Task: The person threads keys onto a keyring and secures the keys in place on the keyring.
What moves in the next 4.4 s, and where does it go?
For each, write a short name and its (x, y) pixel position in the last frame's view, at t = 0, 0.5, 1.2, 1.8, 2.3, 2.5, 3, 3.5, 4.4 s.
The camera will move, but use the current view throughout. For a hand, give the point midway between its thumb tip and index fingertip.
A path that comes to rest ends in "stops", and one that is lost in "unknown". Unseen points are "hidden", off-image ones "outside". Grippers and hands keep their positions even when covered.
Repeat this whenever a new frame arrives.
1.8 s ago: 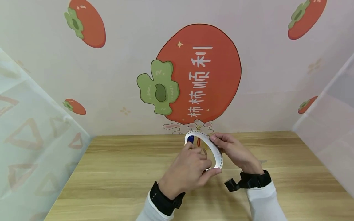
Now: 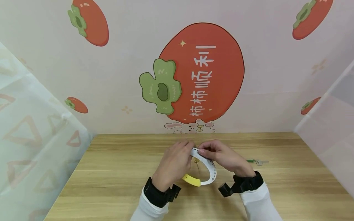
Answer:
perforated metal keyring with yellow handle and attached keys: (199, 166) (197, 165) (193, 162) (193, 162) (195, 163) (195, 163) (195, 168) stops
key with green tag: (258, 162) (258, 162) hidden hidden hidden hidden hidden hidden (227, 149)
left hand: (190, 153) (186, 152) (181, 150) (180, 151) (182, 154) (182, 154) (187, 158) stops
right hand: (195, 154) (207, 147) (238, 157) (238, 161) (237, 160) (237, 160) (236, 160) (237, 158) (227, 142)

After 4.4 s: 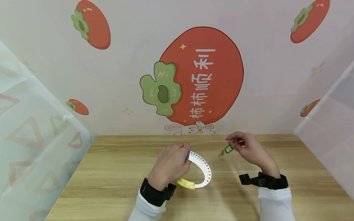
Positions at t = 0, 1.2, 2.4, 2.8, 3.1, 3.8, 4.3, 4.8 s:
key with green tag: (226, 150) (218, 146) (216, 155) (215, 151) (215, 153) (212, 148) (212, 151) (213, 152)
right hand: (227, 144) (219, 135) (214, 145) (216, 144) (215, 138) (213, 140) (214, 137) (215, 138)

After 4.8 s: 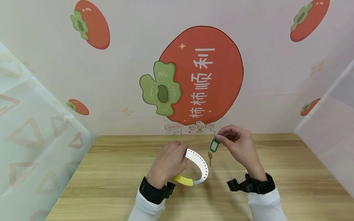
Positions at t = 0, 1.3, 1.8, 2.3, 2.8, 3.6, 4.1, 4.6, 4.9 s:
right hand: (215, 137) (213, 139) (212, 140) (210, 144) (207, 147) (210, 142) (209, 143) stops

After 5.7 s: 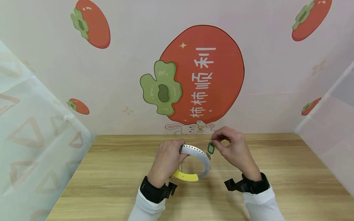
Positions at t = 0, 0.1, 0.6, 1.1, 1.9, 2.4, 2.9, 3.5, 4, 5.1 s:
perforated metal keyring with yellow handle and attached keys: (191, 163) (191, 163) (192, 162) (189, 161) (186, 163) (186, 164) (183, 165) (182, 166) (182, 166) (185, 163)
left hand: (186, 154) (186, 153) (186, 153) (184, 152) (181, 156) (180, 156) (179, 160) (179, 160) (178, 162) (179, 157)

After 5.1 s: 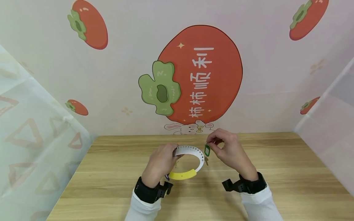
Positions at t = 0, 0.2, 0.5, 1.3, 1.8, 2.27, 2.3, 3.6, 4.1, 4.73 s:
key with green tag: (207, 154) (207, 154) (207, 154) (206, 152) (206, 152) (206, 153) (206, 153) (207, 149) (210, 144) (210, 145)
right hand: (205, 145) (205, 144) (205, 144) (207, 142) (207, 141) (206, 142) (205, 142) (207, 137) (210, 134) (210, 134)

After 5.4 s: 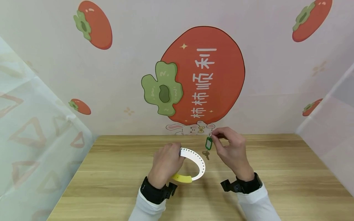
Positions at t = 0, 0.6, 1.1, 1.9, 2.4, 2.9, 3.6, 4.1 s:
key with green tag: (207, 148) (206, 150) (207, 152) (205, 152) (205, 152) (205, 150) (207, 154) (207, 155)
right hand: (210, 135) (207, 138) (206, 140) (206, 142) (205, 142) (205, 142) (208, 144) (205, 146)

